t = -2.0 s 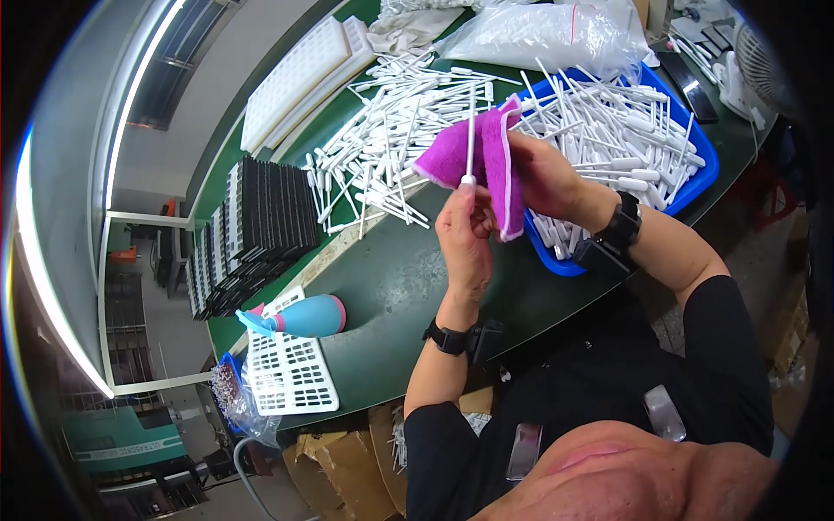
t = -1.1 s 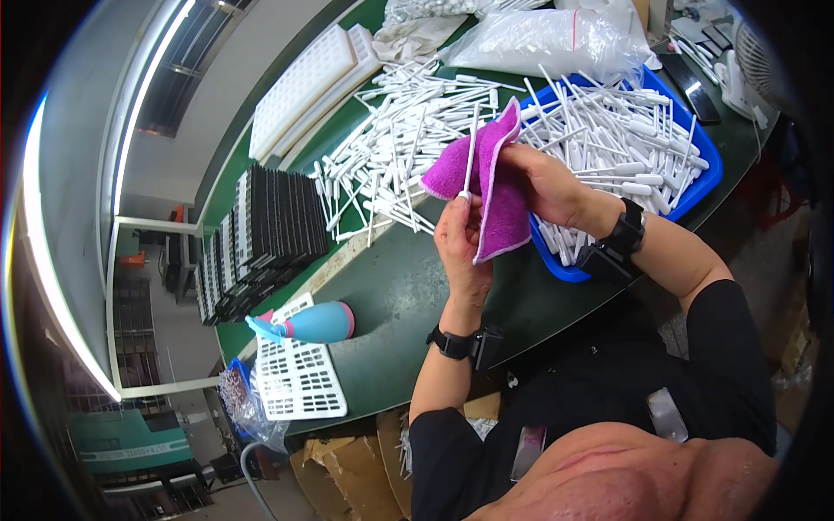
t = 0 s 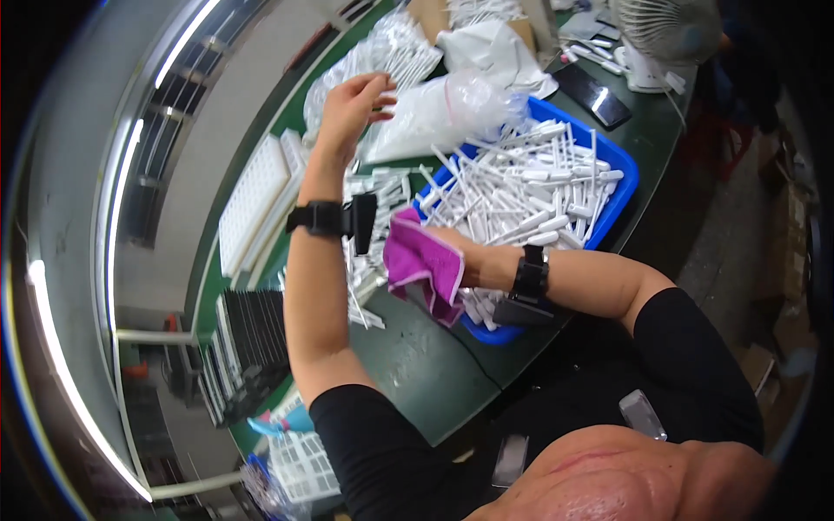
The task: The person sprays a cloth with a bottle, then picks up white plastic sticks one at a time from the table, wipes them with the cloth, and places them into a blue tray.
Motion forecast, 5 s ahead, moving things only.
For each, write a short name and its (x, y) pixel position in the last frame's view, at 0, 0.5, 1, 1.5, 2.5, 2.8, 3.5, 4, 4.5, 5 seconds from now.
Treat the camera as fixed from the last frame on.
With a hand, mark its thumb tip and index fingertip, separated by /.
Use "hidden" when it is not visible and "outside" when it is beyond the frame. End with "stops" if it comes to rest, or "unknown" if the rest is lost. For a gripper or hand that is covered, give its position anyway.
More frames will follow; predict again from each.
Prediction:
purple cloth: (422, 266) (443, 233) (442, 235) (445, 226) (440, 244) (438, 243) (439, 240) (441, 235) (426, 246) (420, 285)
white plastic stick: hidden hidden hidden (362, 297) (418, 261) (395, 277) (392, 295) (386, 294) (380, 296) (373, 297)
left hand: (379, 76)/(388, 78) (347, 320)/(348, 320) (353, 284)/(354, 275) (365, 299)/(370, 283) (417, 295)/(414, 281) (412, 295)/(409, 284) (391, 303)/(404, 284) (388, 302)/(401, 282) (447, 291)/(458, 292) (434, 307)/(446, 319)
right hand: (404, 223)/(395, 241) (417, 200)/(401, 197) (413, 195)/(413, 212) (421, 196)/(406, 202) (416, 207)/(406, 225) (409, 205)/(405, 224) (411, 201)/(405, 221) (417, 197)/(406, 215) (411, 223)/(403, 237) (393, 250)/(396, 266)

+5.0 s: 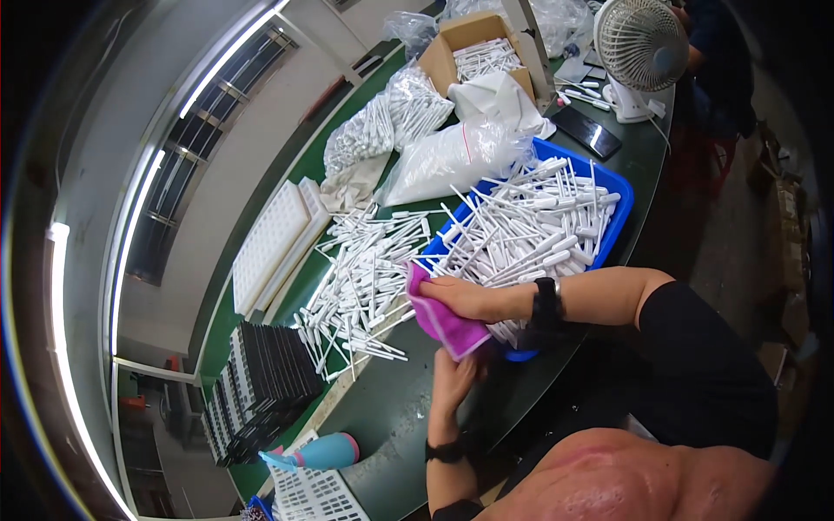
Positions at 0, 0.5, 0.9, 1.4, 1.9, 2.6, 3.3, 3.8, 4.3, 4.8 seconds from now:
purple cloth: (443, 317) (462, 352) (453, 326) (504, 376) (485, 366) (458, 315) (453, 283) (443, 292) (462, 249) (447, 324)
white plastic stick: (398, 330) (392, 332) (407, 332) (435, 262) hidden hidden hidden hidden hidden hidden
white plastic stick: hidden hidden hidden hidden (373, 295) (376, 322) (385, 320) (425, 316) (476, 310) hidden
left hand: (458, 334)/(469, 347) (385, 336)/(398, 327) (368, 364)/(381, 353) (410, 252)/(419, 255) (390, 307)/(386, 304) (379, 341)/(377, 329) (385, 342)/(377, 328) (463, 325)/(456, 319) (480, 328)/(477, 316) (410, 340)/(416, 333)
right hand: (417, 283)/(418, 301) (422, 345)/(435, 350) (415, 305)/(417, 321) (460, 388)/(477, 401) (453, 370)/(476, 379) (439, 294)/(430, 309) (436, 243)/(424, 265) (435, 266)/(422, 283) (458, 212)/(439, 227) (422, 291)/(421, 314)

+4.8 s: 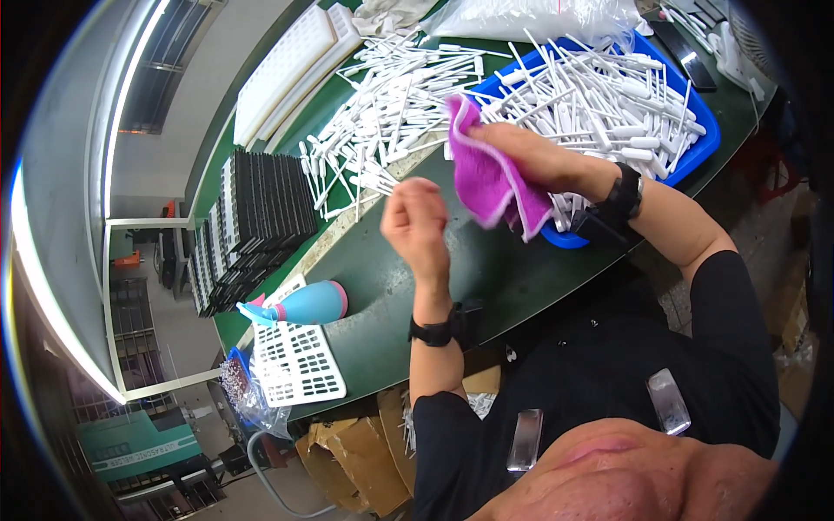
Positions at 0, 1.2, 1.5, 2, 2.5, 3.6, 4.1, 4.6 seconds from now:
purple cloth: (490, 176) (532, 240) (521, 232) (520, 230) (510, 170) (511, 118) (506, 123) (551, 241)
white plastic stick: hidden hidden hidden (416, 149) (397, 140) (385, 156) (406, 164) (494, 136)
left hand: (437, 184)/(446, 177) (422, 63)/(442, 74) (512, 57)/(526, 67) (389, 163)/(386, 156) (407, 175)/(408, 166) (398, 182)/(398, 170) (395, 185)/(395, 171) (456, 126)/(470, 136)
right hand: (469, 127)/(459, 155) (494, 237)/(494, 260) (490, 231)/(498, 255) (492, 220)/(500, 245) (497, 134)/(471, 146) (508, 75)/(486, 88) (505, 76)/(480, 92) (515, 244)/(521, 260)

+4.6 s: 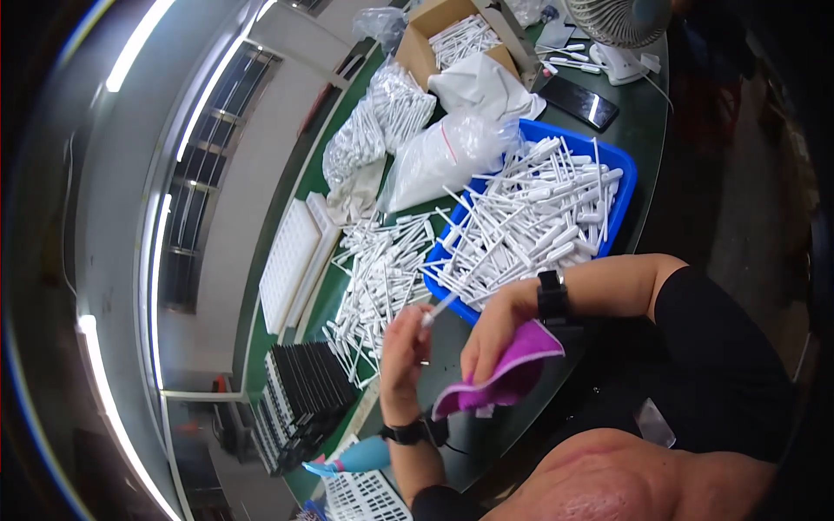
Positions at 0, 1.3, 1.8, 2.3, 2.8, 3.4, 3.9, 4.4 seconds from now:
purple cloth: (506, 373) (475, 343) (466, 336) (456, 328) (455, 291) (442, 352) (472, 369) (497, 384)
white plastic stick: hidden hidden (372, 328) (386, 346) hidden hidden (401, 367) (466, 255)
left hand: (416, 309)/(430, 310) (388, 316)/(384, 320) (391, 342)/(401, 332) (396, 354)/(406, 345) (478, 335)/(491, 332) (445, 349)/(449, 339) (380, 377)/(390, 368) (416, 251)/(437, 250)
right hand: (475, 388)/(488, 395) (446, 338)/(448, 346) (437, 325)/(437, 336) (427, 305)/(425, 319) (434, 268)/(428, 285) (419, 312)/(420, 326) (428, 357)/(439, 363) (477, 397)/(502, 388)

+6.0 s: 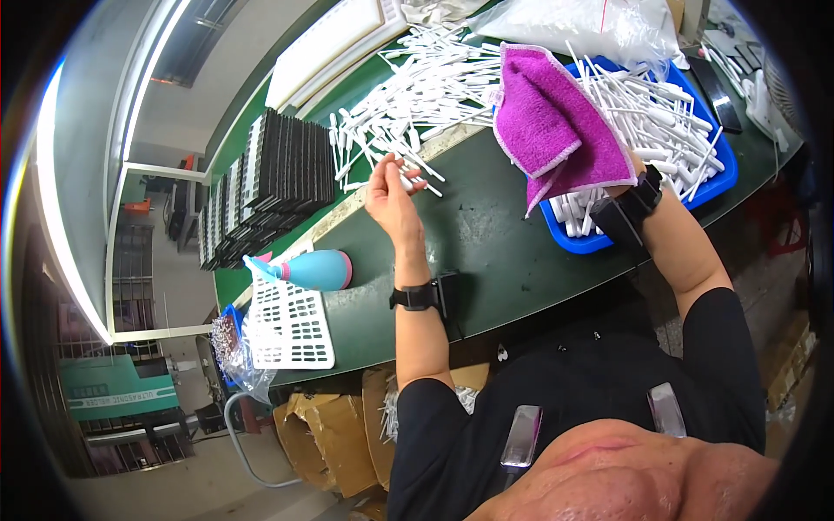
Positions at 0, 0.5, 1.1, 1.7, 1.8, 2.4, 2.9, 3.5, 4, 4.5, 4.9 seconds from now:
purple cloth: (556, 124) (554, 125) (547, 126) (536, 122) (529, 132) (540, 113) (519, 215) (497, 194) (529, 196) (556, 209) (555, 141)
white plastic stick: (394, 164) (439, 152) (441, 157) (485, 164) (493, 166) (543, 178) (432, 174) (413, 168) (427, 119) hidden hidden
left hand: (389, 166)/(388, 153) (447, 172)/(432, 143) (452, 172)/(436, 144) (547, 190)/(557, 190) (548, 191)/(557, 197) (537, 190)/(554, 206) (434, 164)/(459, 172) (364, 169)/(396, 179) (399, 70)/(414, 87) (572, 56)/(578, 65) (418, 135)/(407, 142)
right hand: (567, 94)/(540, 83) (558, 85)/(525, 86) (546, 79)/(517, 89) (545, 79)/(518, 95) (542, 83)/(515, 99) (548, 76)/(524, 91) (480, 170)/(482, 194) (477, 170)/(476, 175) (497, 153)/(493, 183) (542, 204)/(504, 202) (559, 90)/(528, 101)

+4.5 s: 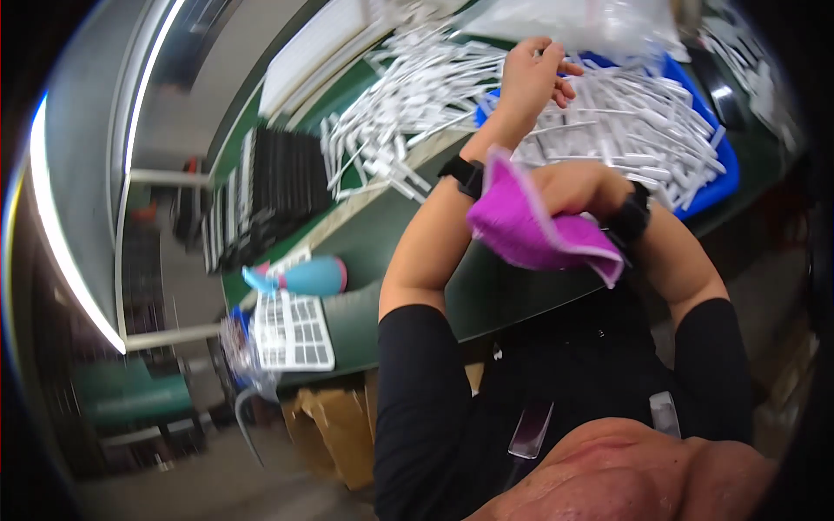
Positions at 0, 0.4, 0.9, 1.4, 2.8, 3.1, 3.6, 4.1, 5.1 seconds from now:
purple cloth: (534, 227) (536, 151) (528, 142) (528, 135) (491, 152) (485, 174) (492, 169) (477, 222) (547, 170)
white plastic stick: hidden hidden (424, 150) (425, 164) (504, 189) (483, 191) (448, 194) (411, 199) hidden
left hand: (558, 53)/(566, 62) (406, 140)/(396, 147) (425, 170)/(436, 159) (424, 181)/(436, 168) (500, 201)/(512, 213) (498, 201)/(508, 212) (459, 203)/(470, 218) (376, 192)/(404, 190) (469, 109)/(474, 111)
right hand: (518, 223)/(482, 219) (538, 96)/(507, 109) (518, 83)/(492, 102) (525, 77)/(494, 97) (501, 115)/(472, 122) (478, 137)/(466, 143) (475, 145)/(458, 150) (457, 213)/(447, 210) (534, 139)/(511, 132)

